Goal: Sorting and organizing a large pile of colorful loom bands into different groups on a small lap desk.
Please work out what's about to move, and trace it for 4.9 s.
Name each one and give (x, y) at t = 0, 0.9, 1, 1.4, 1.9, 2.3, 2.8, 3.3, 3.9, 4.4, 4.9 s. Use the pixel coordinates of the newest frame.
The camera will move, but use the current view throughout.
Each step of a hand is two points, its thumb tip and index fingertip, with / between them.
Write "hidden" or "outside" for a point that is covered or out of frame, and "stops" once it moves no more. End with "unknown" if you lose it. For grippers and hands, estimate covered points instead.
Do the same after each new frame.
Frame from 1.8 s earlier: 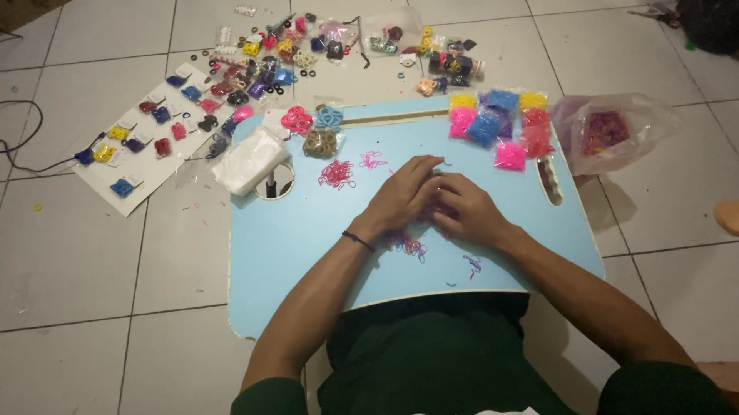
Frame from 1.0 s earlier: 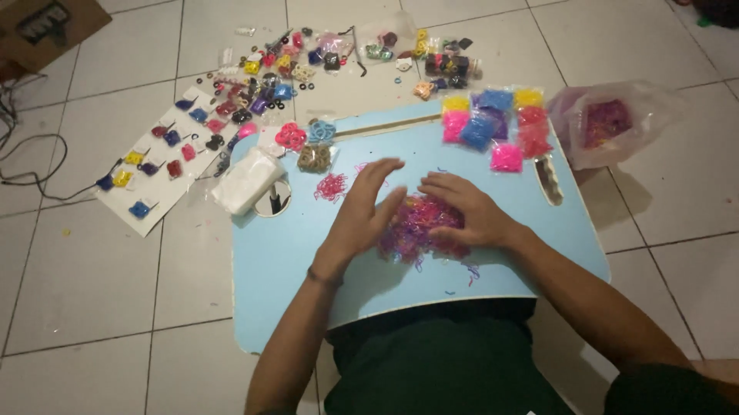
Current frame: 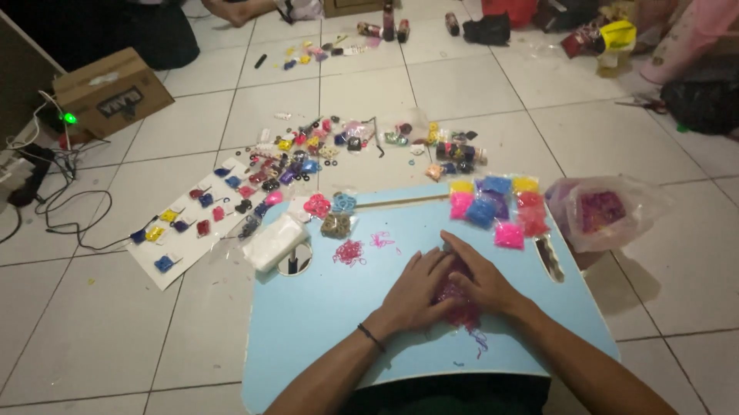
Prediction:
large pile of multicolored loom bands: (456, 297) (454, 299) (457, 297) (454, 302) (455, 298) (447, 295) (450, 294) (456, 292) (448, 289) (439, 284) (433, 291)
left hand: (458, 305)/(456, 255) (460, 300)/(454, 253) (460, 300)/(454, 253) (457, 302)/(456, 257) (461, 305)/(457, 262) (462, 309)/(457, 262) (459, 301)/(454, 253) (464, 294)/(459, 251) (429, 252)/(440, 240) (403, 268)/(408, 252) (405, 262)/(410, 252)
right hand: (446, 277)/(440, 238) (444, 271)/(440, 235) (444, 271)/(440, 235) (448, 274)/(441, 241) (441, 272)/(442, 246) (437, 269)/(433, 238) (438, 269)/(433, 236) (447, 263)/(442, 234) (453, 262)/(441, 238) (444, 275)/(436, 245) (430, 306)/(418, 279)

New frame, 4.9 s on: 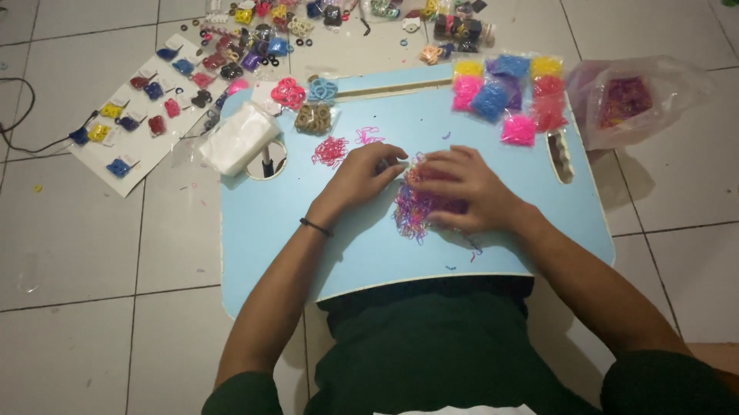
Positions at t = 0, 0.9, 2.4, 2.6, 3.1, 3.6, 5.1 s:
large pile of multicolored loom bands: (430, 202) (444, 194) (451, 192) (452, 190) (445, 197) (456, 207) (453, 207)
left hand: (398, 170)/(404, 157) (395, 164)/(399, 157) (372, 221)/(378, 202) (374, 218)/(377, 193) (395, 237)/(387, 193) (451, 230)/(441, 160) (444, 182)/(448, 160)
right hand: (426, 218)/(413, 189) (420, 222)/(408, 215) (415, 231)/(407, 205) (415, 238)/(402, 211) (448, 224)/(430, 158) (447, 195)/(446, 181) (454, 170)/(449, 160)

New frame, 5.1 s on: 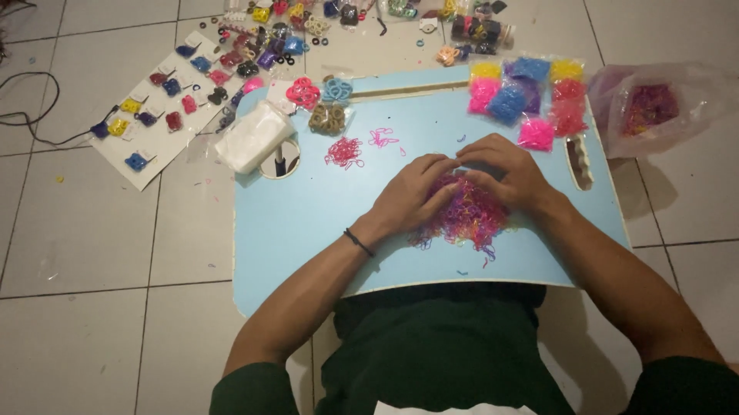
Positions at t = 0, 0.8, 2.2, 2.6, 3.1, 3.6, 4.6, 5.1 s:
left hand: (454, 186)/(458, 163) (453, 195)/(462, 179) (428, 160)/(416, 144) (383, 135)/(384, 126) (385, 141)/(394, 120) (383, 148)/(394, 136) (392, 143)/(396, 138) (383, 148)/(401, 132)
right hand: (464, 174)/(459, 164) (477, 155)/(467, 152) (479, 147)/(465, 155) stops

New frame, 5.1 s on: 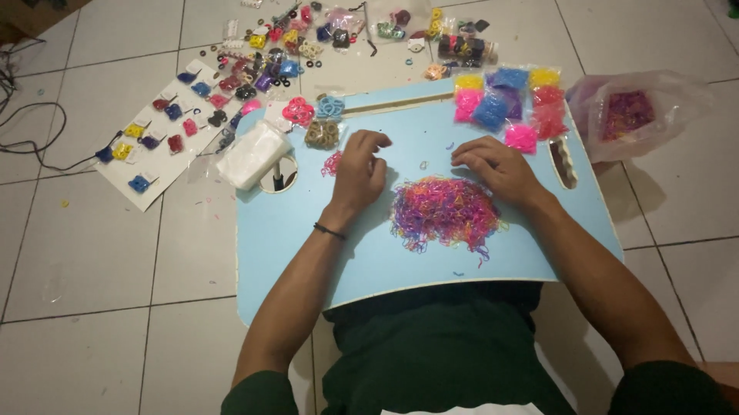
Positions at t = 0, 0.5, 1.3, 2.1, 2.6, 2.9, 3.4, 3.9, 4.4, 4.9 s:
left hand: (376, 160)/(391, 144) (411, 180)/(431, 162) (409, 182)/(424, 185) (398, 179)/(416, 172) (418, 177)/(418, 174) (420, 175)/(417, 176) (415, 169)/(415, 166) (416, 168)/(415, 154) (414, 169)/(419, 160) (421, 175)/(424, 170)
right hand: (466, 157)/(455, 167) (501, 132)/(473, 149) (444, 222)/(434, 209) (443, 171)/(433, 168) (437, 171)/(435, 167) (436, 160)/(433, 157) (428, 170)/(423, 163) (431, 163)/(427, 150) stops

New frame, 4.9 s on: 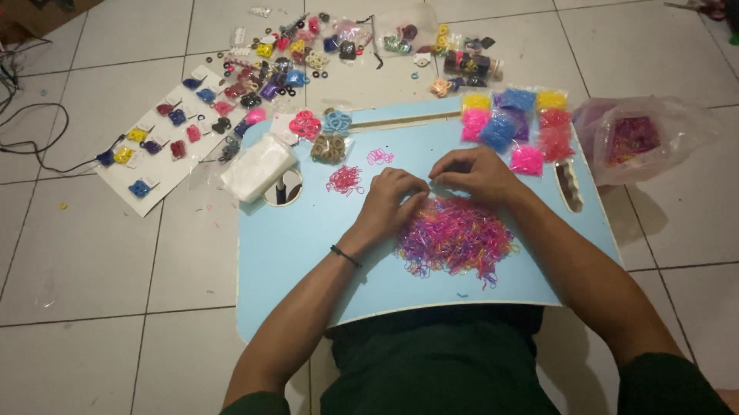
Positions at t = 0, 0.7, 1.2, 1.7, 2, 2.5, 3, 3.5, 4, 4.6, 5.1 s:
left hand: (425, 195)/(428, 190) (422, 190)/(416, 177) (423, 193)/(420, 181) (423, 191)/(419, 184) (422, 190)/(419, 182) (423, 191)/(419, 181) (423, 192)/(419, 180) (430, 197)/(419, 181) (429, 200)/(430, 188) (423, 189)/(421, 193) (437, 219)/(445, 207)
right hand: (439, 183)/(433, 175) (430, 189)/(426, 181) (434, 189)/(428, 180) (430, 190)/(426, 179) (429, 188)/(426, 176) (429, 187)/(428, 172) (431, 183)/(430, 169) (431, 185)/(428, 167) (436, 198)/(420, 154) (445, 162)/(440, 160) (443, 165)/(439, 163)

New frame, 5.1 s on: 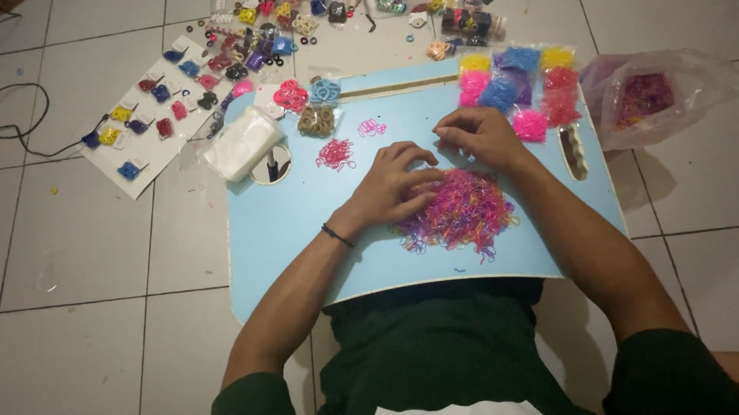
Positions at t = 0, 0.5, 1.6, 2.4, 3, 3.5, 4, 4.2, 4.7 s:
large pile of multicolored loom bands: (455, 211) (455, 211) (455, 211) (455, 211) (455, 211) (455, 211) (455, 211) (455, 211) (427, 202)
left hand: (435, 193)/(443, 179) (427, 177)/(429, 173) (431, 181)/(435, 174) (421, 170)/(426, 168) (415, 159)/(419, 155) (417, 163)/(419, 157) (426, 174)/(425, 170) (422, 177)/(422, 174) (409, 245)/(414, 214)
right hand: (441, 133)/(437, 131) (444, 134)/(438, 130) (443, 142)/(441, 135) (442, 150)/(440, 144) (430, 163)/(428, 157) (431, 158)/(432, 150) (408, 132)/(410, 123) (381, 129)/(377, 124) (428, 231)/(413, 204)

